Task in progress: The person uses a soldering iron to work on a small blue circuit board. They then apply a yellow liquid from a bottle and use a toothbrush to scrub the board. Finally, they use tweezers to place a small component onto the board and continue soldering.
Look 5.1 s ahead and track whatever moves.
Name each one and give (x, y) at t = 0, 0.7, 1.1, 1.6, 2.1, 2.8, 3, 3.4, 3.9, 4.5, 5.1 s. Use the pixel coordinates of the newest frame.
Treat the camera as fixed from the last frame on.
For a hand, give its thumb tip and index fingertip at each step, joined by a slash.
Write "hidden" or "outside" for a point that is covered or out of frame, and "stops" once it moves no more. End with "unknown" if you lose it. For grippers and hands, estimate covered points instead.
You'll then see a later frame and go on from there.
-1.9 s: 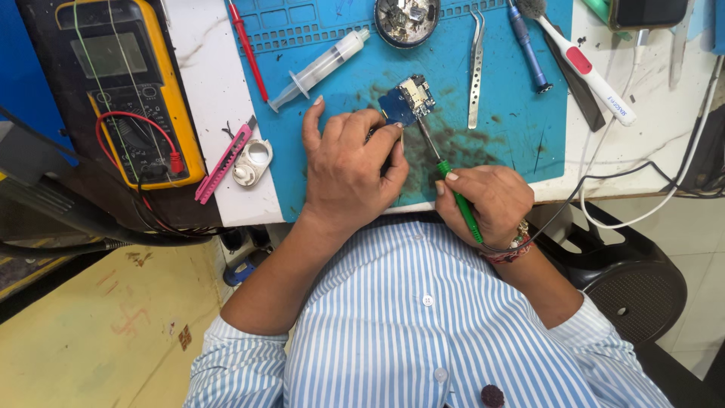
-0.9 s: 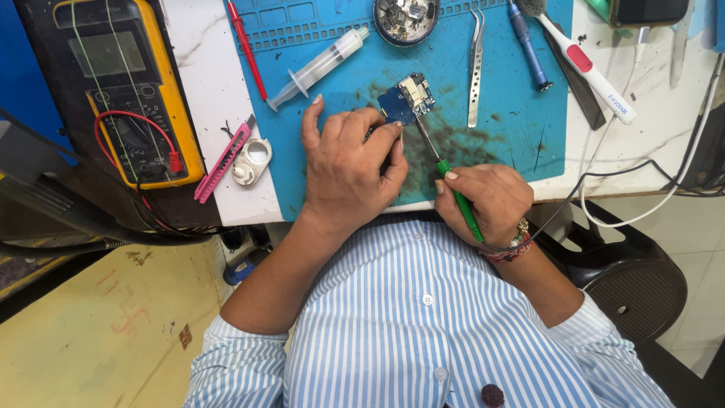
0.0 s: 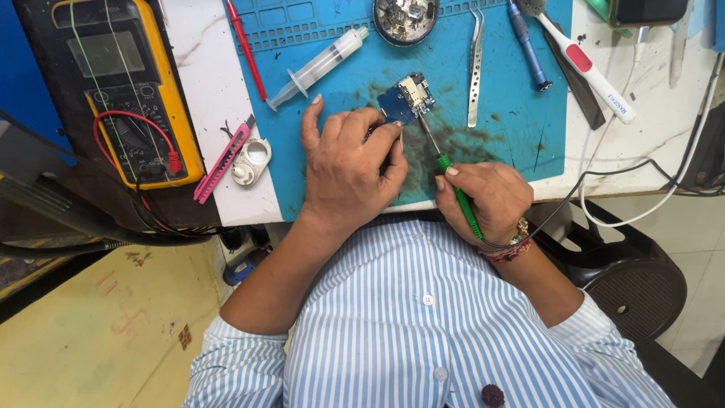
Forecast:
left hand: (400, 145)/(396, 129) (399, 146)/(395, 128) (400, 146)/(396, 128) (400, 145)/(395, 128) (400, 146)/(396, 128) (401, 146)/(396, 129) (400, 146)/(395, 129) (401, 146)/(396, 129) (400, 147)/(395, 129) (414, 130)/(409, 110) (401, 147)/(397, 129)

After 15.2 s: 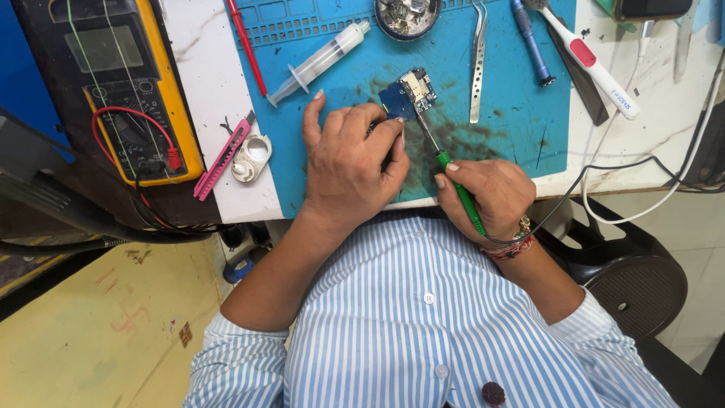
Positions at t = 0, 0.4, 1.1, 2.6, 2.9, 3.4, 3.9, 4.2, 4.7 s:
green-handled soldering iron: (453, 172) (453, 172) (456, 174) (477, 169) (471, 167) (471, 169) (471, 167) (468, 167) (466, 171)
right hand: (440, 176)/(452, 168) (440, 176)/(452, 169) (442, 176)/(455, 171) (465, 162)/(476, 156) (459, 159)/(470, 156) (460, 159)/(471, 157) (458, 158)/(471, 156) stops

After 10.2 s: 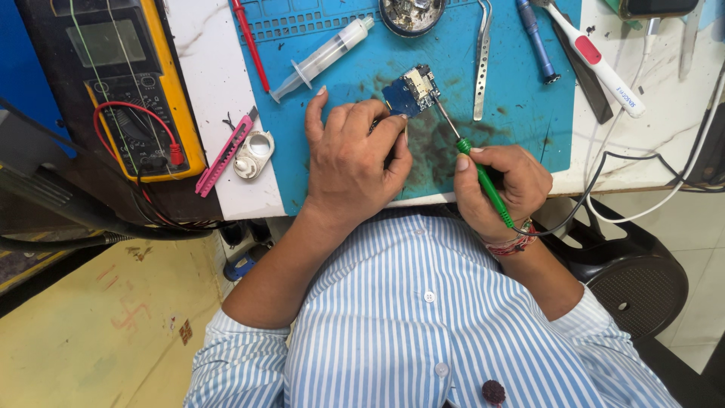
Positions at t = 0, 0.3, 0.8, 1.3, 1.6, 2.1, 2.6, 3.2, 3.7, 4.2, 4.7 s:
green-handled soldering iron: (476, 164) (476, 164) (478, 167) (473, 169) (476, 170) (474, 172) (471, 175) stops
right hand: (465, 154)/(476, 154) (465, 155)/(476, 155) (465, 159)/(478, 156) (463, 160)/(474, 157) (464, 160)/(476, 158) (462, 163)/(474, 162) (462, 163)/(473, 163) (458, 165)/(472, 163) (456, 168)/(468, 166) stops

